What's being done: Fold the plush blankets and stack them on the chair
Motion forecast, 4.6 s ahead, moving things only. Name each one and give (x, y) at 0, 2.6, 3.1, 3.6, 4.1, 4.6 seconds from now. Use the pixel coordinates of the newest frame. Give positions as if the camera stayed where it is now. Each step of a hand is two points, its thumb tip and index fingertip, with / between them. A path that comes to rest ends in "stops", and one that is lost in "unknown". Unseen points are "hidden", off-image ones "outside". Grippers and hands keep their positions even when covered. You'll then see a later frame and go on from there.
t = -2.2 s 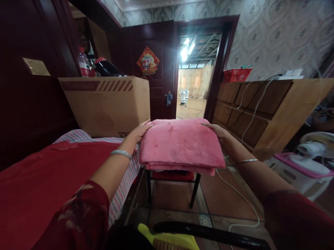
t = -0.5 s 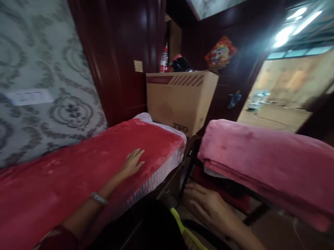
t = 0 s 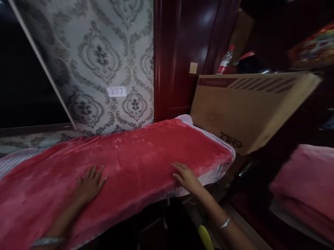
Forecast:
red plush blanket: (123, 167) (142, 165) (136, 172) (138, 169) (135, 171) (135, 171)
left hand: (106, 174)/(105, 164) outside outside outside outside (77, 173)/(76, 166)

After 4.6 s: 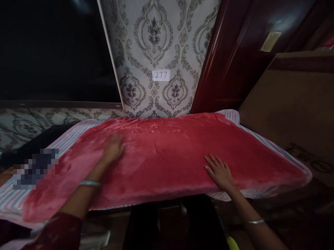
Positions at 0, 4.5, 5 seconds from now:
left hand: (123, 145)/(122, 139) (96, 169)/(97, 162) (119, 143)/(122, 143)
right hand: (206, 166)/(204, 157) (258, 165)/(255, 162) (179, 139)/(178, 138)

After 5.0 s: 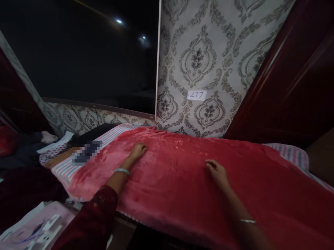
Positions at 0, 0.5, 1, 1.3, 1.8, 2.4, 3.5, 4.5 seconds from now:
red plush blanket: (201, 184) (191, 178) (189, 176) (187, 176) (189, 176) (188, 173) (188, 170) (189, 176)
left hand: (145, 148)/(148, 149) (149, 149)/(149, 149) (148, 142)/(149, 144) (147, 140)/(149, 142) (148, 139)/(149, 141) (147, 141)/(147, 143) (115, 139)/(114, 136) (130, 142)/(133, 143)
right hand: (207, 163)/(205, 162) (190, 160)/(189, 159) (193, 154)/(191, 157) (193, 154)/(189, 155) (190, 153)/(188, 155) (186, 157)/(187, 160) (186, 158)/(187, 161) (188, 159)/(187, 160)

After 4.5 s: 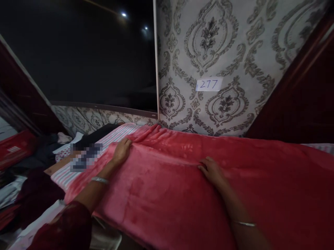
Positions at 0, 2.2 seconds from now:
red plush blanket: (201, 187) (191, 186)
left hand: (131, 145)/(134, 145) (106, 111)/(104, 111)

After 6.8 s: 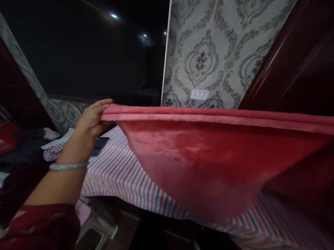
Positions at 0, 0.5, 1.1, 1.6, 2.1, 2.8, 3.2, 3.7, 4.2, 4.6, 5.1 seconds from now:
red plush blanket: (214, 156) (217, 126) (194, 162) (196, 169) (197, 169) (196, 167) (194, 166) (188, 166) (180, 166) (165, 167) (154, 168)

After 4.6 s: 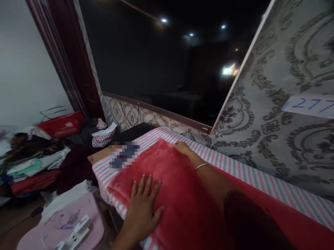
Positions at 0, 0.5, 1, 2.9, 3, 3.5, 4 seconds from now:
red plush blanket: (209, 215) (190, 206) (195, 202) (255, 222) (259, 219) (264, 223) hidden
left hand: (162, 206)/(162, 182) (160, 211)/(162, 183) (157, 199)/(152, 178) unknown
right hand: (172, 144)/(174, 148) (162, 141)/(163, 142) (166, 142)/(171, 148) unknown

